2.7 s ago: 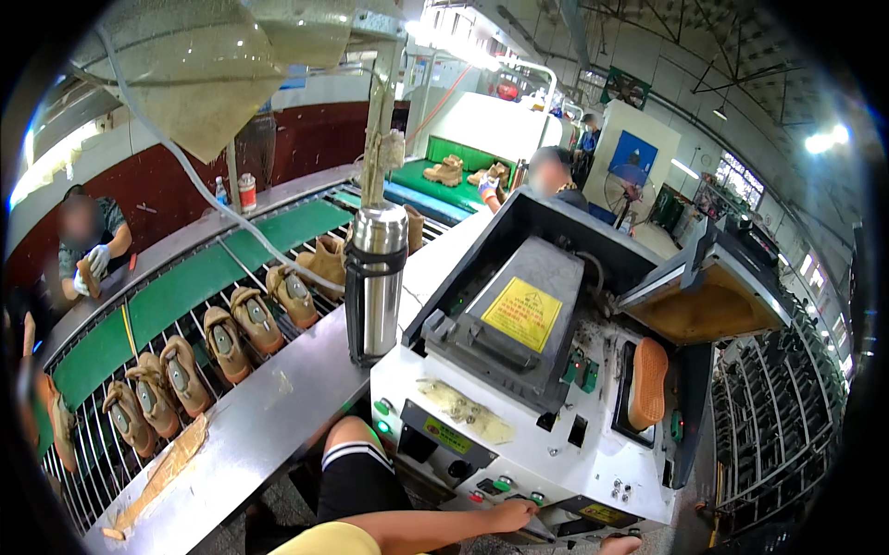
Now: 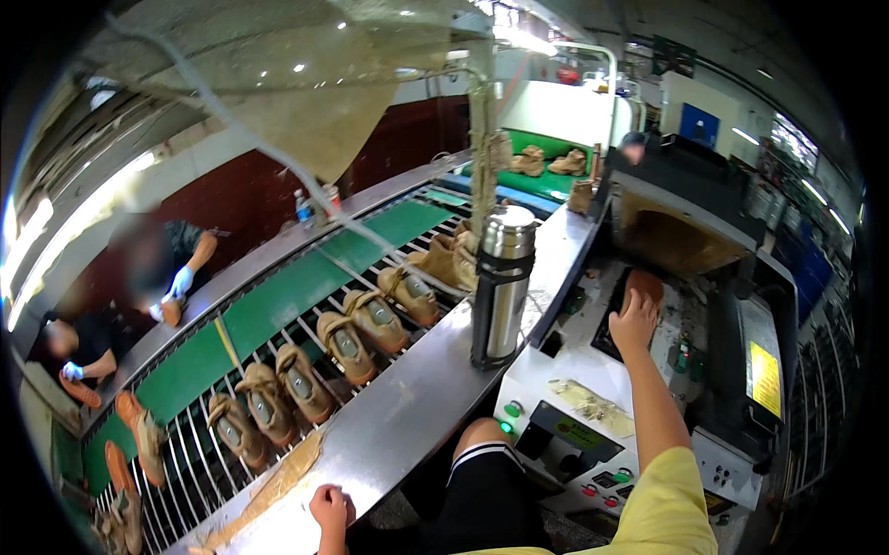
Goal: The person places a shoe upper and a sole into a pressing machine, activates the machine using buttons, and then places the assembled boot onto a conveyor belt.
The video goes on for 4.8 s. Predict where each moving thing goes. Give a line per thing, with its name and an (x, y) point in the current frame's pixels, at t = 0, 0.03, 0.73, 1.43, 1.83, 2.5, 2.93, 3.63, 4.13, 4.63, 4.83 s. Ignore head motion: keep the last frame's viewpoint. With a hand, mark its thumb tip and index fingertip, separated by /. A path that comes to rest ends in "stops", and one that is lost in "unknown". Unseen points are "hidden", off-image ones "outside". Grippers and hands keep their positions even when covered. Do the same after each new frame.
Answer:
tan sneaker with orange sole: (640, 301) (635, 303) (655, 290) (295, 442) (192, 455) (223, 441) stops
tan sneaker with orange sole: (150, 447) (150, 447) (150, 447) (150, 447) (150, 447) (150, 447) (152, 427) (188, 510) (327, 521) (466, 511) (496, 522)
left hand: (331, 492)/(334, 491) (329, 494)/(333, 493) (323, 492)/(328, 490) (277, 501)/(288, 476) (188, 478)/(187, 473) (209, 463)/(202, 462) (172, 465)/(164, 469) (197, 552)/(203, 544) outside/(324, 538) (390, 475)/(406, 476) (423, 465)/(435, 471)
right hand: (611, 317)/(627, 295) (616, 309)/(633, 289) (623, 322)/(668, 323) (339, 479)/(333, 462) (363, 498)/(360, 486) (331, 503)/(331, 501) (334, 508)/(333, 506) (316, 501)/(318, 499) (365, 465)/(336, 467) (508, 472)/(468, 481) (516, 501)/(488, 515)

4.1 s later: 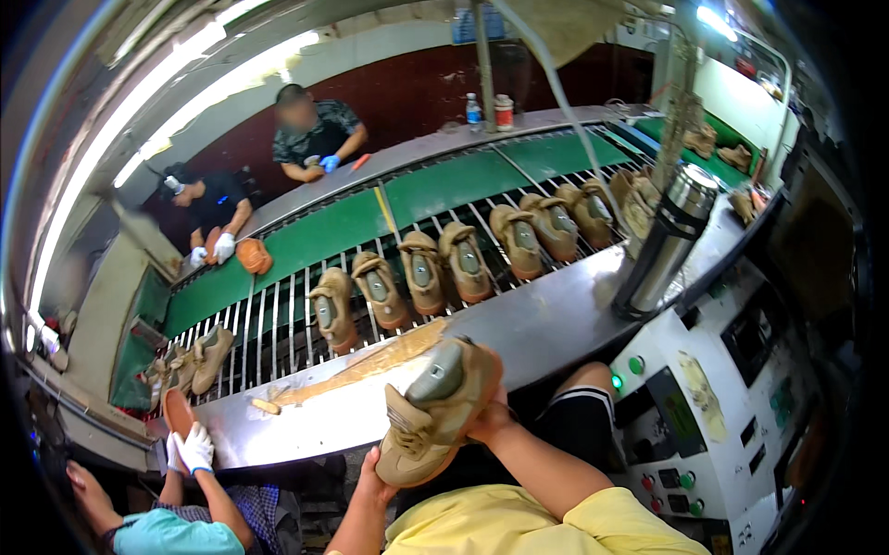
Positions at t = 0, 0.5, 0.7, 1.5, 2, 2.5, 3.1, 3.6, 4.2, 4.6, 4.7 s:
tan sneaker with orange sole: (438, 412) (564, 451) (576, 477) (791, 324) (771, 320) stops
left hand: (375, 446)/(401, 431) (500, 390)/(513, 397) (534, 392)/(542, 403) (443, 360)/(447, 363) (442, 370)/(446, 374) (442, 366)/(446, 371) (553, 383)/(553, 375) (583, 400)/(588, 405) (518, 396)/(524, 398) (610, 381)/(611, 378) (618, 378)/(622, 380)
right hand: (484, 370)/(454, 363) (615, 429)/(574, 424) (600, 465)/(570, 467) (804, 331)/(804, 319) (776, 310)/(791, 315) (762, 314)/(783, 320) (799, 405)/(811, 402) (744, 391)/(747, 377) (730, 378)/(739, 360) (793, 440)/(812, 436) (799, 441)/(821, 440)

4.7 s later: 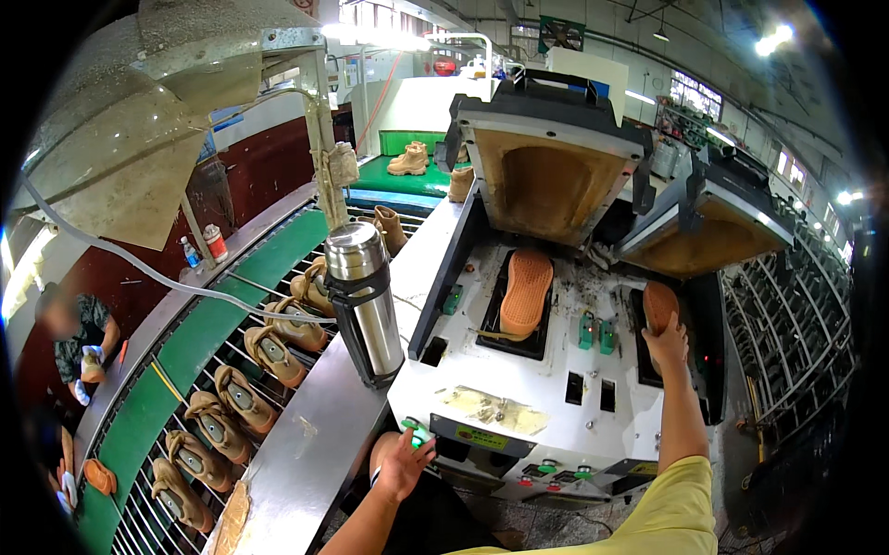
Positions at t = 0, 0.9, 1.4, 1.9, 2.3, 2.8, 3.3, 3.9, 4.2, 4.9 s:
tan sneaker with orange sole: (660, 316) (549, 407) (382, 490) outside (171, 525) (166, 528) stops
tan sneaker with orange sole: hidden (144, 472) (144, 472) (144, 472) (144, 472) (144, 472) (142, 468) (152, 471) (144, 474) (292, 544)
left hand: (403, 435)/(417, 428) (348, 506)/(355, 494) (334, 543)/(354, 484) outside/(182, 554) (173, 530)/(158, 520) (166, 526)/(154, 518) (137, 460)/(134, 474) (140, 450)/(148, 486) (131, 488)/(141, 478) outside/(294, 540)
right hand: (648, 336)/(675, 314) (566, 400)/(597, 358) (425, 519)/(407, 477) (424, 495)/(416, 474) (428, 491)/(425, 477) (418, 496)/(419, 494) (407, 491)/(410, 491) (413, 488)/(415, 489) (407, 490)/(411, 490) (326, 474)/(288, 479)

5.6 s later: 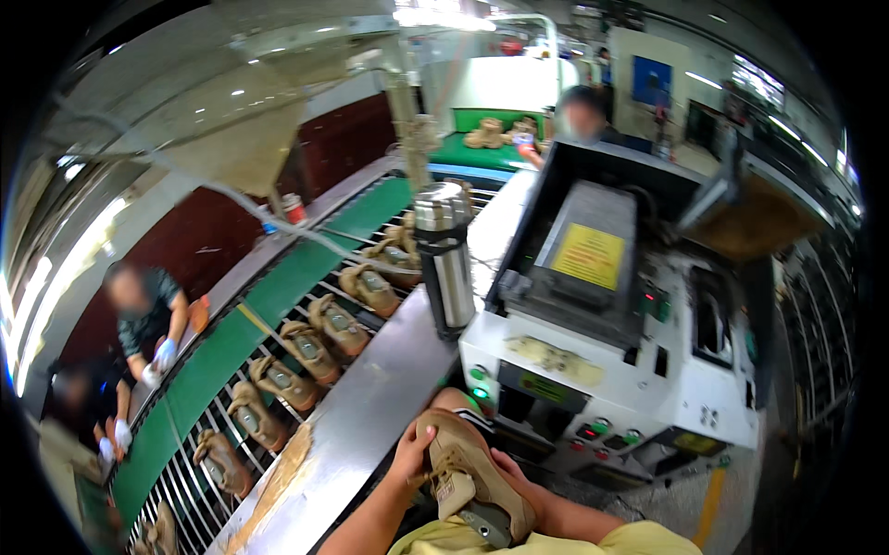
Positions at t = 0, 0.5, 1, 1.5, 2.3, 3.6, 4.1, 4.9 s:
tan sneaker with orange sole: hidden hidden hidden (586, 259) (586, 259) (550, 339) (278, 517) (218, 479)
tan sneaker with orange sole: (472, 479) (714, 392) (724, 294) (721, 304) (722, 311) hidden hidden hidden
left hand: (431, 428)/(435, 419) (405, 402)/(406, 404) (390, 425)/(388, 427) (463, 427)/(461, 426) (479, 433)/(485, 433) (441, 469)/(413, 425) outside/(262, 539) (223, 492)/(210, 493)
right hand: (484, 464)/(462, 466) (723, 403)/(715, 379) (722, 283)/(738, 264) (722, 327)/(731, 323) (594, 468)/(597, 466) (547, 383)/(539, 338) (311, 516)/(299, 502) (295, 500)/(294, 494)

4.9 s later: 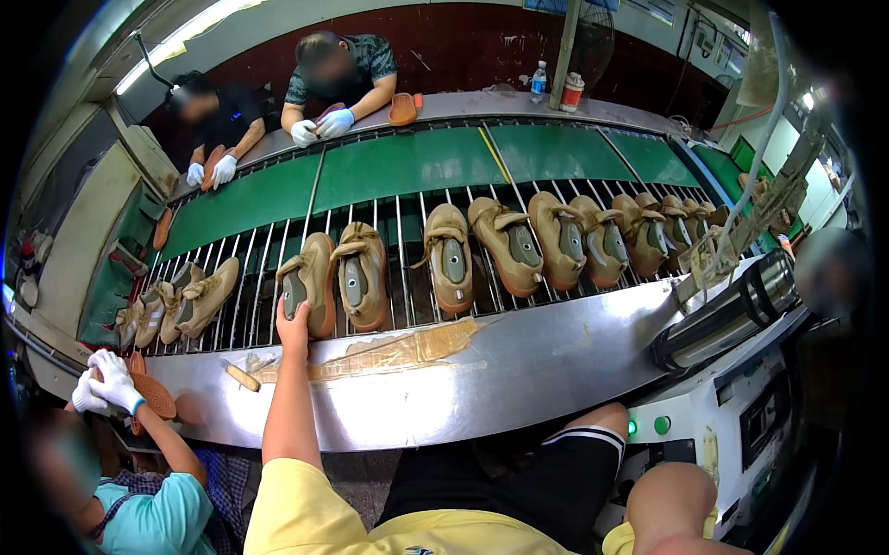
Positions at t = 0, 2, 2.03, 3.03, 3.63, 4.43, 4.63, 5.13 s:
tan sneaker with orange sole: hidden (152, 427) (152, 427) (152, 427) (258, 250) (260, 415) (330, 414) (713, 488)
left hand: (307, 304)/(288, 292) (286, 280)/(273, 284) (286, 276)/(272, 281) (267, 289)/(254, 278) (286, 251)/(273, 238) (234, 449)/(255, 423) (280, 457)/(323, 425) (492, 437)/(502, 428)
right hand: outside (681, 441)/(683, 436) (681, 442)/(683, 437) (683, 444)/(684, 441) (693, 451)/(693, 453) (634, 446)/(634, 443) (506, 459)/(512, 428) (718, 508)/(723, 465)

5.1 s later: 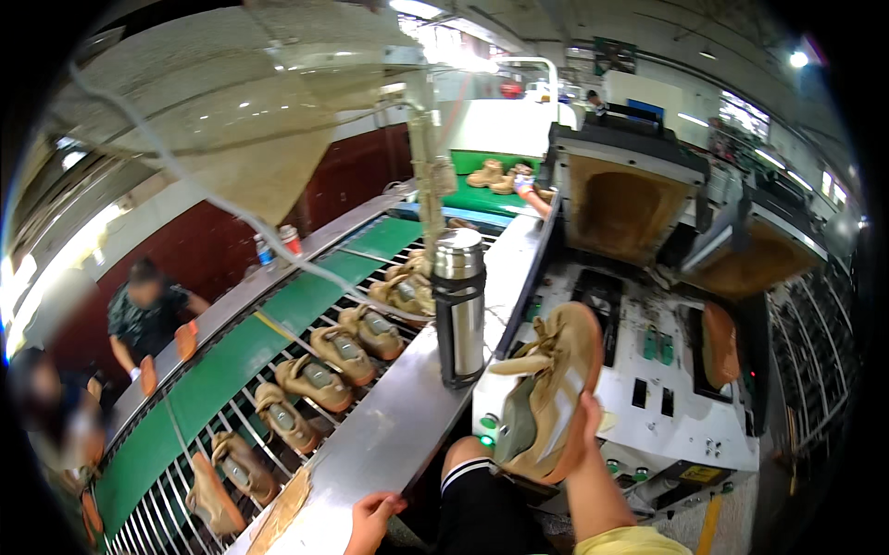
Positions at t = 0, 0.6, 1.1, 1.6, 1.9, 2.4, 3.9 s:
tan sneaker with orange sole: (718, 344) (718, 344) (718, 344) (718, 344) (722, 344) (731, 340) outside
tan sneaker with orange sole: (550, 394) (614, 308) (607, 310) (597, 320) (597, 320) (597, 320) hidden
left hand: (393, 500)/(397, 491) (342, 522)/(346, 523) (339, 519)/(342, 519) (447, 459)/(448, 451) (462, 455)/(478, 455) (336, 534)/(342, 534) outside
right hand: (585, 394)/(559, 372) (604, 288)/(631, 275) (592, 301)/(622, 288) (668, 367)/(677, 351) (724, 348)/(748, 334) (729, 341)/(750, 329) (426, 527)/(420, 517)

